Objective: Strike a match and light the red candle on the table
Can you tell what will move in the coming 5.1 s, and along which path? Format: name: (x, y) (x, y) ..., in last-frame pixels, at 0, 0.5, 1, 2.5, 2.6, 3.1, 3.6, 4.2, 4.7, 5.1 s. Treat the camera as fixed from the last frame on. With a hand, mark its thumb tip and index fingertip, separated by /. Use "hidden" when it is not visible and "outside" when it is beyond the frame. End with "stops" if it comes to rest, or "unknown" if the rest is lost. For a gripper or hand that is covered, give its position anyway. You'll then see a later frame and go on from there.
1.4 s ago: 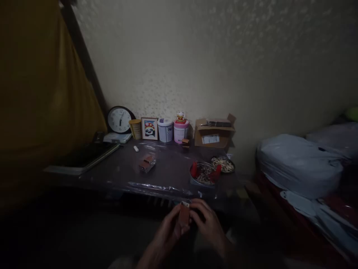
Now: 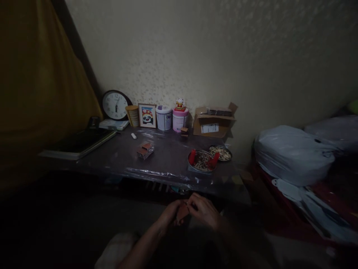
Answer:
small brown matchbox: (182, 212) (180, 203) (184, 208) (177, 195) (177, 194) (178, 196) (181, 190) (182, 191) (184, 191) (183, 194)
left hand: (185, 202)/(190, 203) (179, 195)/(186, 193) (185, 197)/(190, 198) (172, 189)/(178, 183) (173, 188)/(178, 183) (175, 187)/(178, 189) (181, 193)/(181, 185) (178, 190)/(179, 186) (182, 191)/(182, 188) (179, 194)/(181, 192)
right hand: (190, 206)/(189, 208) (193, 196)/(189, 197) (190, 200)/(183, 201) (179, 203)/(181, 187) (180, 203)/(182, 187) (180, 202)/(180, 190) (187, 195)/(186, 187) (195, 186)/(192, 183) (195, 184)/(193, 184) (196, 193)/(192, 192)

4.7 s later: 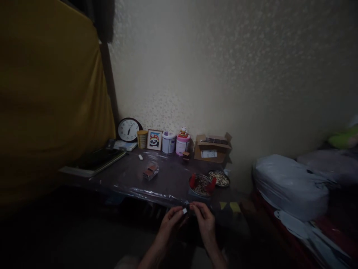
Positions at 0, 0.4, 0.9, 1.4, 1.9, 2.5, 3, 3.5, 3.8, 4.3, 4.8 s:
small brown matchbox: (184, 212) (183, 214) (181, 212) (159, 222) (156, 224) (157, 224) stops
wooden matchstick: (190, 208) (189, 213) (198, 210) (203, 200) (208, 190) (203, 183) (199, 177) (198, 174) stops
left hand: (182, 211)/(182, 209) (180, 214)/(181, 212) (178, 212)/(178, 211) (158, 221)/(159, 219) (155, 223)/(157, 222) (156, 224)/(157, 222) (155, 222)/(157, 222) stops
right hand: (194, 206)/(192, 206) (195, 214)/(191, 212) (202, 212)/(197, 210) unknown

